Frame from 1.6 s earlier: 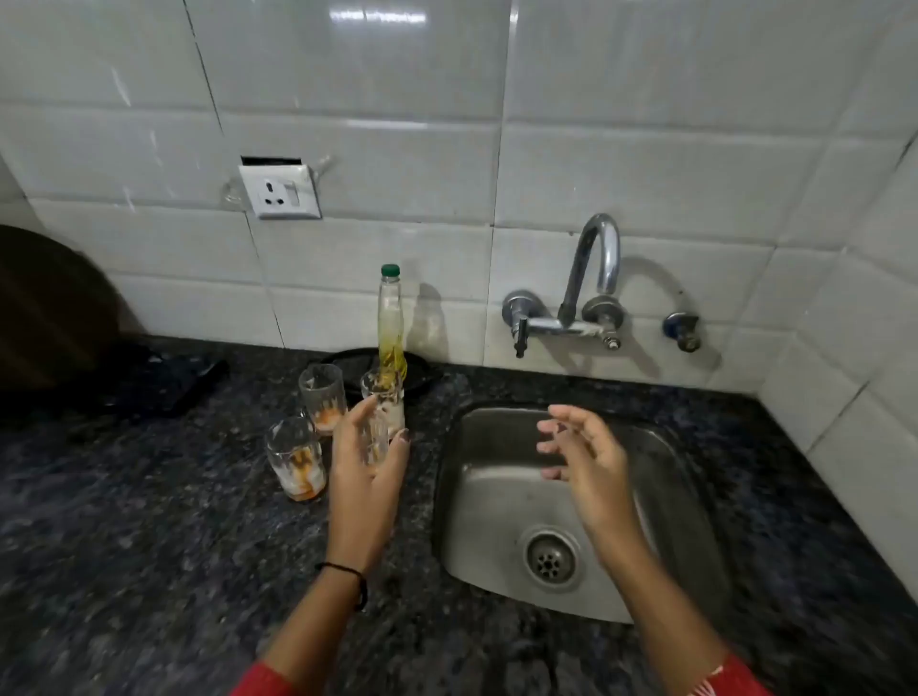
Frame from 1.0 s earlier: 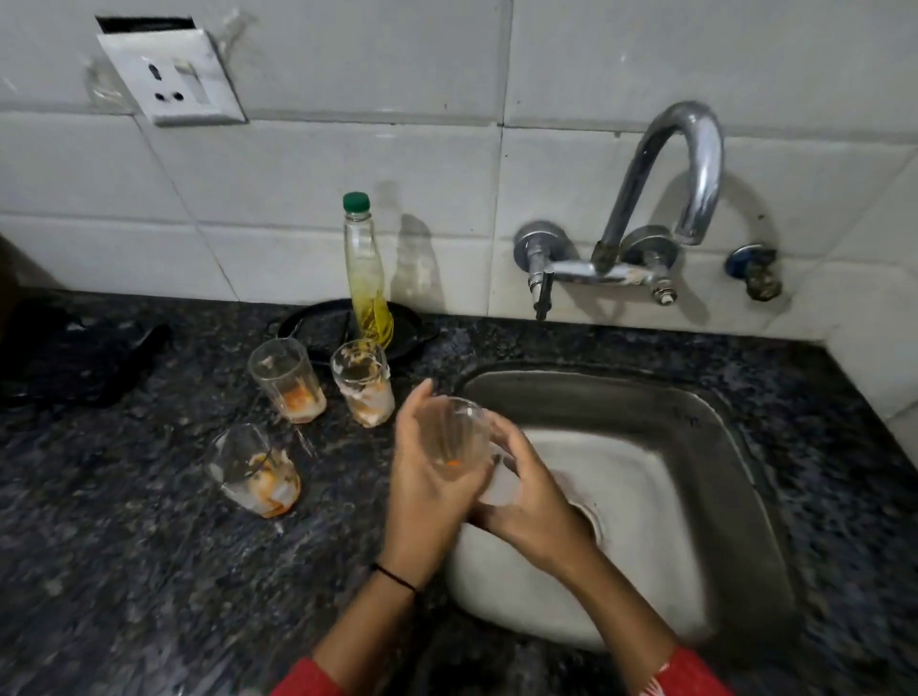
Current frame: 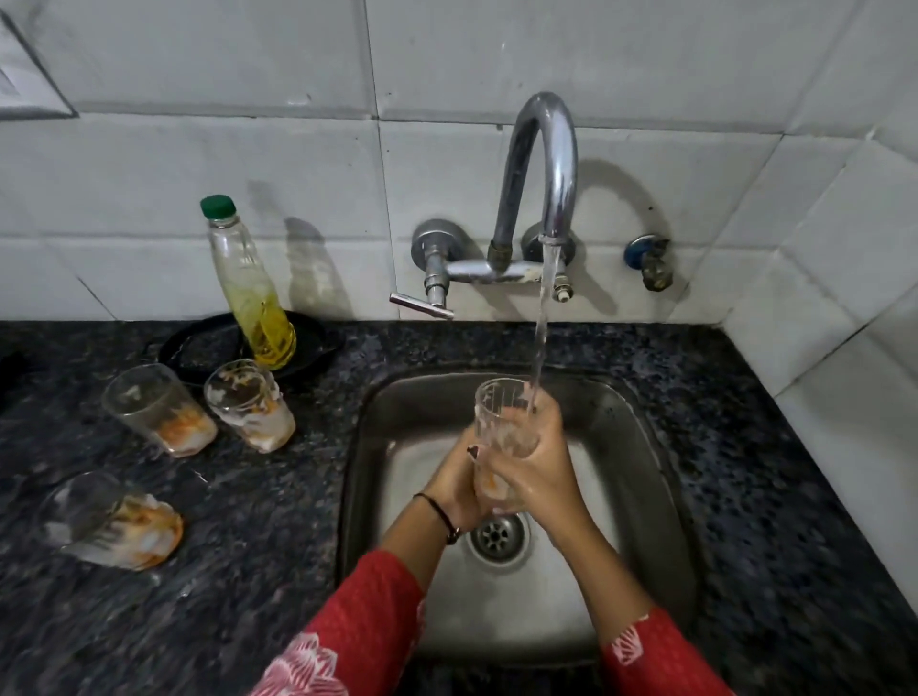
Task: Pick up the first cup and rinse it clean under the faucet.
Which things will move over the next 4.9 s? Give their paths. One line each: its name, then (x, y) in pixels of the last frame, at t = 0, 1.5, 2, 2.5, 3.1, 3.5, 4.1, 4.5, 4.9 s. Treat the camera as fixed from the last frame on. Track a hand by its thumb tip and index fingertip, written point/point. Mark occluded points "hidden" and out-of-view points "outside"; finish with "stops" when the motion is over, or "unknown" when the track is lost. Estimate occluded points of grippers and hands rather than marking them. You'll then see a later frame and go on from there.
clear ribbed drinking glass: (503, 442) (511, 427) (512, 427) (508, 432) (494, 434) (498, 432) (492, 415) (507, 420) (501, 423)
left hand: (490, 414)/(533, 440) (486, 385)/(511, 413) (486, 398)/(517, 423) (493, 406)/(507, 428) (475, 406)/(501, 430) (478, 405)/(511, 427) (477, 392)/(508, 412) (479, 395)/(516, 415) (477, 392)/(522, 422)

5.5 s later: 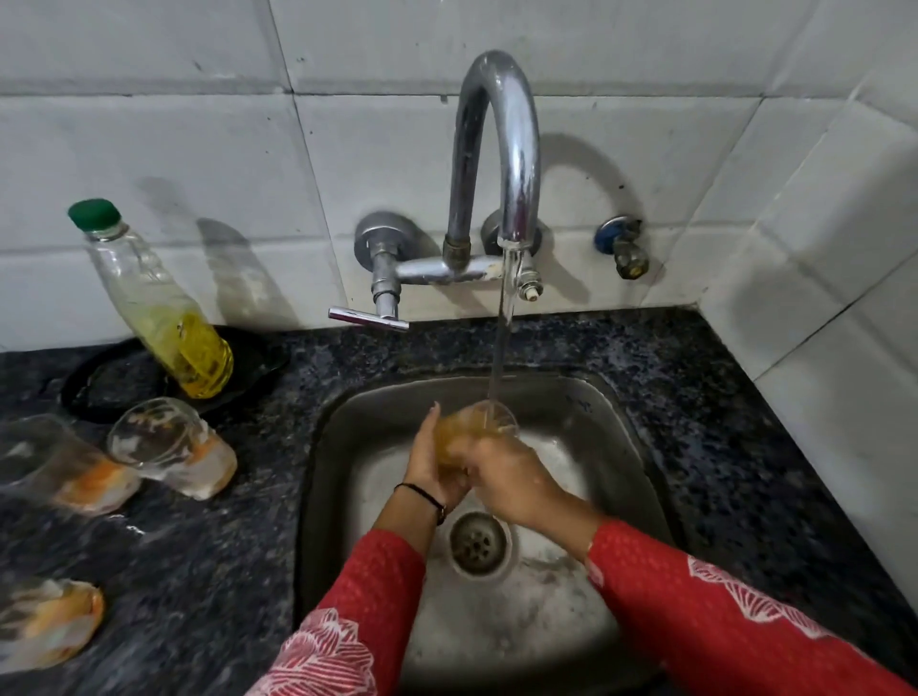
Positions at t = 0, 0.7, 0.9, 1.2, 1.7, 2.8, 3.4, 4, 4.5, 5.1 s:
clear ribbed drinking glass: (472, 433) (472, 453) (492, 466) (467, 478) (481, 462) (474, 458) (476, 452) (473, 461) (472, 449) (474, 458)
left hand: (446, 404)/(495, 424) (427, 418)/(459, 422) (488, 419)/(494, 415) (480, 463)/(501, 463) (504, 447)/(516, 441) (500, 439)/(500, 422) (518, 482)/(473, 406) (517, 466)/(488, 417) (512, 472)/(480, 413) (509, 444)/(500, 420)
right hand: (464, 458)/(451, 452) (524, 438)/(506, 453) (523, 464)/(489, 459) (473, 396)/(461, 415) (476, 376)/(484, 401) (483, 391)/(478, 407) (464, 395)/(470, 427) (462, 386)/(477, 423) (463, 392)/(475, 429) (467, 387)/(475, 417)

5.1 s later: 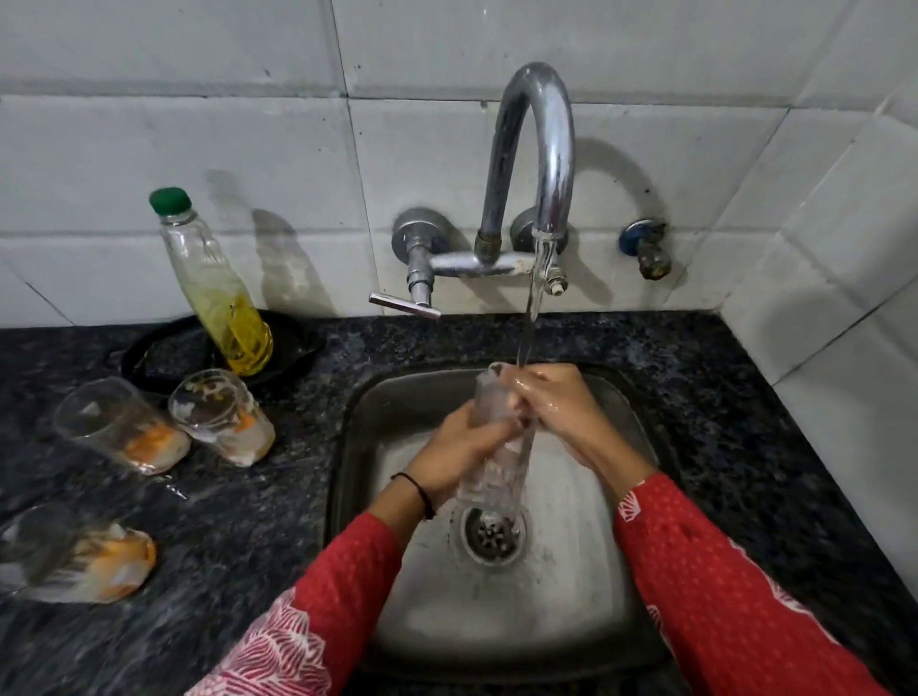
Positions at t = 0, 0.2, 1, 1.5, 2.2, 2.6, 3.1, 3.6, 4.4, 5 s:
clear ribbed drinking glass: (496, 439) (497, 430) (504, 433) (485, 436) (499, 426) (509, 421) (509, 455) (485, 434) (498, 413) (485, 539)
chrome faucet lever handle: (404, 306) (404, 306) (404, 306) (404, 306) (404, 306) (404, 306) (404, 306) (404, 306) (420, 282) (420, 299)
left hand: (530, 426)/(522, 405) (525, 430)/(500, 377) (486, 442)/(477, 406) (488, 458)/(473, 404) (499, 476)/(486, 425) (493, 452)/(491, 417) (495, 430)/(501, 426) (491, 489)/(482, 439) (422, 296)/(418, 268) (482, 511)/(477, 501)
right hand: (493, 372)/(499, 401) (497, 362)/(507, 396) (505, 411)/(535, 367) (512, 397)/(488, 406) (483, 443)/(500, 377) (493, 429)/(524, 378) (547, 430)/(509, 440) (477, 408)/(490, 383) (473, 400)/(510, 352) (526, 502)/(485, 522)

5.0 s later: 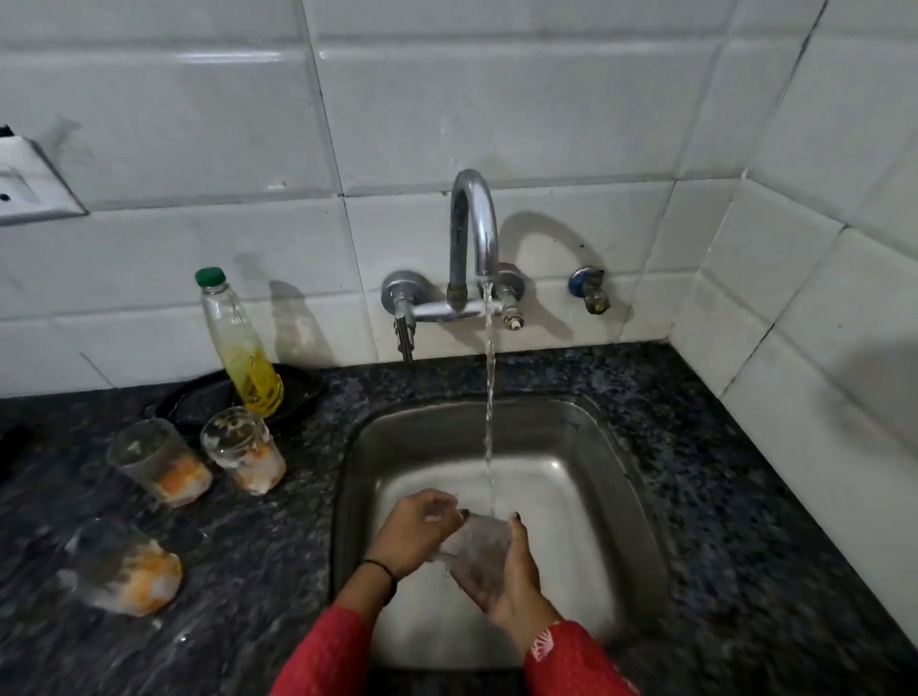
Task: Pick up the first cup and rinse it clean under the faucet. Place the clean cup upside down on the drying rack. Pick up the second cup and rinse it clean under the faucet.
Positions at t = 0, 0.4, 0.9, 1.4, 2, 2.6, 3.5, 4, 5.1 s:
clear ribbed drinking glass: (470, 544) (450, 549) (396, 503) outside outside outside outside outside hidden
clear glass with orange residue: (122, 568) (122, 568) (122, 568) (122, 568) hidden hidden (125, 560) (455, 458) (478, 473)
left hand: (465, 514)/(461, 507) (459, 561)/(433, 491) (403, 510)/(368, 440) outside outside outside (62, 580)/(77, 539) (415, 411)/(409, 392) (460, 451)/(490, 464)
right hand: (505, 509)/(473, 535) (489, 534)/(445, 564) (396, 556)/(413, 463) outside outside outside (83, 601)/(132, 523) (423, 483)/(463, 425) (472, 469)/(470, 451)

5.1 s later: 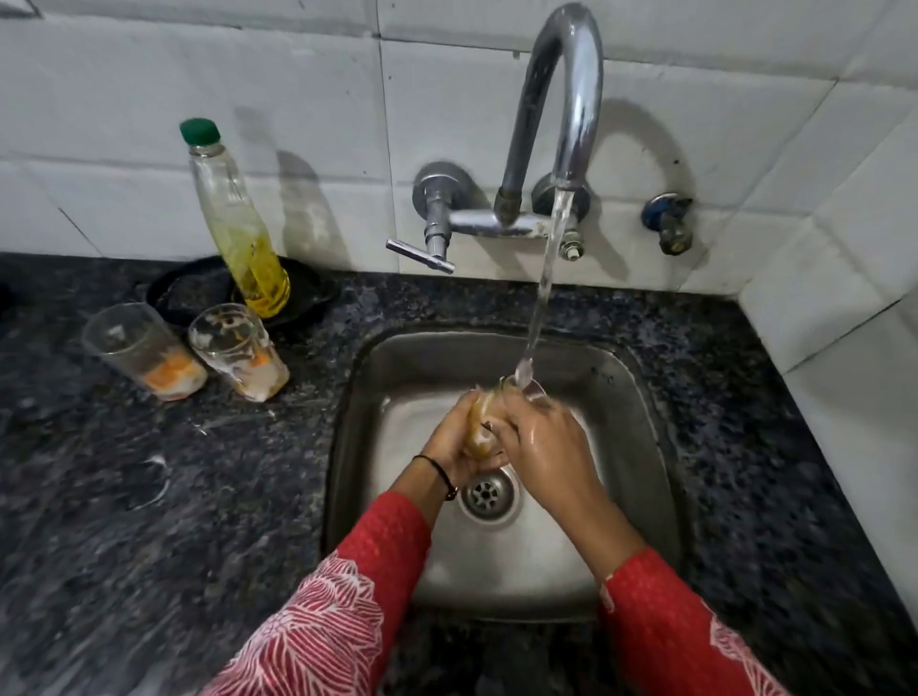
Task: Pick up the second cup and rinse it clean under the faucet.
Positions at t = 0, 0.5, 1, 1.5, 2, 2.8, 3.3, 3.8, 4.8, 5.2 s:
clear glass with orange residue: (496, 416) (492, 384) (493, 395) (492, 387) (495, 395) (497, 388) (499, 379) (493, 388) (484, 386) (489, 397)
left hand: (480, 389)/(511, 409) (481, 343)/(504, 376) (481, 352)/(503, 379) (487, 355)/(504, 386) (500, 357)/(505, 377) (488, 358)/(503, 387) (476, 354)/(510, 375) (471, 353)/(509, 380) (483, 351)/(509, 385) (460, 357)/(499, 381)
right hand: (494, 416)/(493, 394) (475, 395)/(463, 383) (491, 413)/(482, 405) (503, 418)/(497, 415) (477, 411)/(464, 403) (476, 398)/(471, 393) (489, 399)/(462, 394) (492, 412)/(484, 407) (488, 412)/(478, 401) (483, 410)/(468, 401)

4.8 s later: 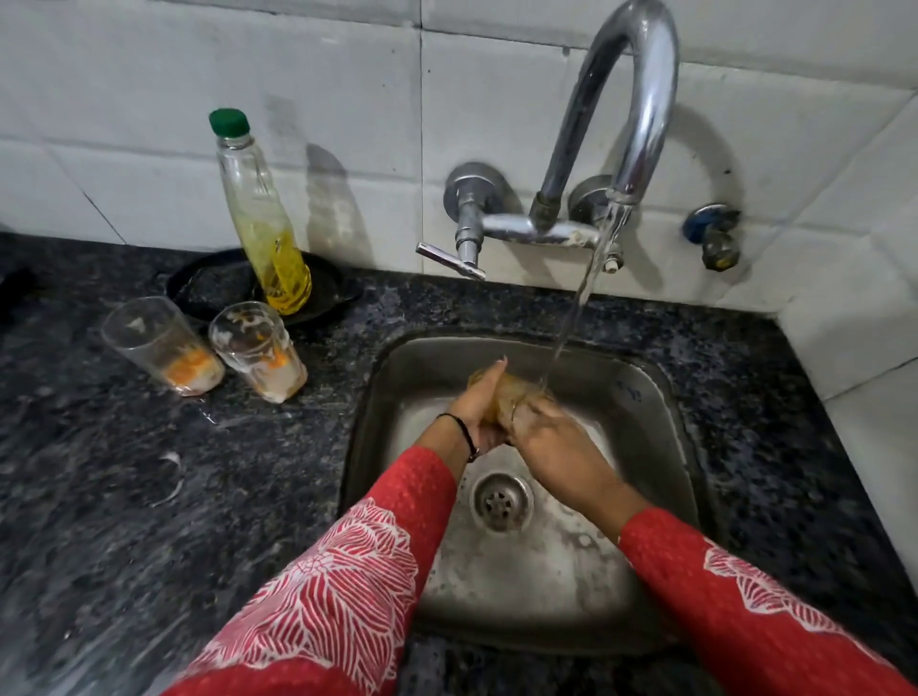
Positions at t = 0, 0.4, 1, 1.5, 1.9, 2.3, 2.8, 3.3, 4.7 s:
clear glass with orange residue: (508, 399) (513, 411) (518, 427) (508, 413) (525, 405) (520, 397) (519, 400) (514, 399) (528, 388)
left hand: (508, 361)/(533, 398) (484, 367)/(522, 393) (527, 400)/(496, 386) (511, 431)/(521, 421) (544, 418)/(550, 406) (541, 412)/(536, 394) (541, 404)/(548, 405) (540, 389)/(546, 384) (557, 398)/(534, 372)
right hand: (512, 427)/(500, 413) (506, 425)/(490, 413) (553, 434)/(537, 428) (524, 370)/(521, 379) (534, 362)/(529, 370) (527, 353)/(523, 360) (537, 353)/(529, 355) (533, 345)/(524, 357) (538, 339)/(535, 367)

